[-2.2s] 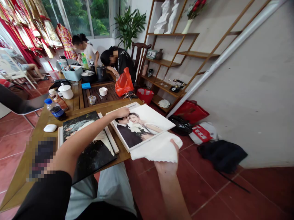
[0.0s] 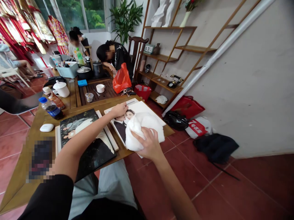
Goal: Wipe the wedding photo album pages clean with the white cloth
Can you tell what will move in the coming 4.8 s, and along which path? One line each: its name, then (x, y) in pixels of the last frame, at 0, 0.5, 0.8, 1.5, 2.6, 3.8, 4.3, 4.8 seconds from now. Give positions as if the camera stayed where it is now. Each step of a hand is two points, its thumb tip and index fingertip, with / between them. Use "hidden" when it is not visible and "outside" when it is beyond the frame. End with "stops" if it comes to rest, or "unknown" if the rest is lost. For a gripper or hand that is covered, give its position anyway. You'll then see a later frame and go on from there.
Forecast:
white cloth: (142, 130) (143, 129) (144, 130) (101, 149) (98, 150) (91, 154) (100, 148) (95, 148)
left hand: (128, 107)/(127, 107) (126, 108)/(126, 110) (112, 115)/(113, 113) (84, 134)/(86, 125) stops
right hand: (133, 144)/(130, 132) (134, 145)/(131, 132) (135, 144)/(135, 131) (93, 168)/(87, 153) (86, 173)/(84, 155) (77, 183)/(72, 163) (90, 166)/(86, 150) (84, 173)/(80, 155)

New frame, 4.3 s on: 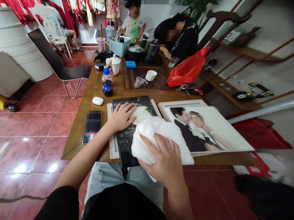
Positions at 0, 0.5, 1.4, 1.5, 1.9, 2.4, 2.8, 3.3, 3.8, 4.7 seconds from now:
white cloth: (160, 141) (154, 139) (150, 137) (151, 137) (154, 137) (162, 137) (148, 139) (160, 139) (153, 140) (152, 140)
right hand: (141, 153)/(140, 136) (135, 158)/(133, 138) (133, 158)/(130, 139) (133, 158)/(131, 139) (137, 155)/(136, 137) (143, 151)/(143, 135) (131, 161)/(128, 141) (142, 155)/(141, 137) (135, 162)/(134, 141) (134, 162)/(133, 141)

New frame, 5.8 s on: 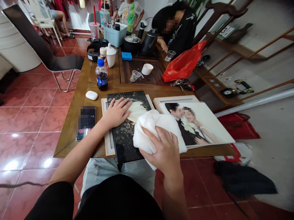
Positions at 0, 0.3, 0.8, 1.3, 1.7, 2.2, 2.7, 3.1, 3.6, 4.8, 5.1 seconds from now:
white cloth: (158, 133) (139, 134) (160, 134) (140, 132) (156, 130) (149, 130) (150, 132) (140, 136) (153, 136) (144, 135) (151, 125)
right hand: (141, 144)/(142, 128) (120, 156)/(120, 136) (143, 144)/(144, 128) (122, 151)/(122, 131) (138, 138)/(140, 123) (131, 145)/(131, 127) (132, 150)/(131, 131) (122, 162)/(121, 139) (133, 153)/(134, 135) (128, 158)/(125, 137) (139, 140)/(136, 123)

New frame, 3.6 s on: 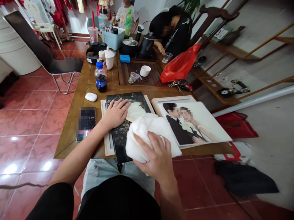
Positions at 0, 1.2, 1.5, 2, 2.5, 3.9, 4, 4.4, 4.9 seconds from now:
white cloth: (151, 136) (143, 135) (149, 126) (140, 99) (150, 121) (143, 134) (135, 136) (152, 135) (137, 136)
right hand: (133, 154)/(133, 135) (127, 158)/(124, 138) (139, 141)/(135, 123) (129, 106)/(128, 94) (141, 138)/(135, 121) (125, 156)/(123, 136) (118, 160)/(115, 139) (136, 150)/(134, 132) (118, 159)/(117, 138)

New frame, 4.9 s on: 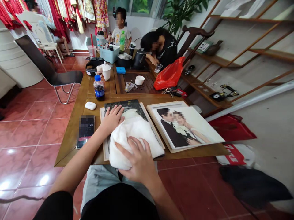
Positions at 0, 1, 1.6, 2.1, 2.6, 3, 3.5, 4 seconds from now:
white cloth: (135, 141) (149, 138) (150, 139) (150, 140) (149, 139) (154, 138) (133, 136) (147, 130)
left hand: (123, 117)/(124, 108) (90, 134)/(88, 120) (84, 136)/(81, 125) (83, 136)/(79, 124) (120, 116)/(122, 109) (122, 116)/(123, 109) (123, 116)/(124, 108) (124, 116)/(125, 109)
right hand: (118, 164)/(116, 143) (134, 155)/(132, 138) (134, 155)/(133, 138) (134, 155)/(133, 138) (134, 154)/(132, 138) (139, 149)/(138, 133) (119, 157)/(115, 136) (134, 142)/(132, 126)

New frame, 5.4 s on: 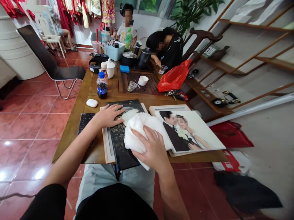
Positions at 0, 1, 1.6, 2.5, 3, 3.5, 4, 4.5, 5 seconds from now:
white cloth: (146, 133) (150, 137) (148, 138) (153, 141) (144, 122) (145, 124) (149, 130) (143, 130) (140, 111)
right hand: (133, 147)/(130, 130) (136, 153)/(133, 136) (133, 154)/(131, 136) (138, 157)/(136, 138) (130, 127)/(133, 113) (132, 131)/(134, 117) (136, 141)/(135, 125) (129, 143)/(128, 126) (126, 112)/(127, 103)

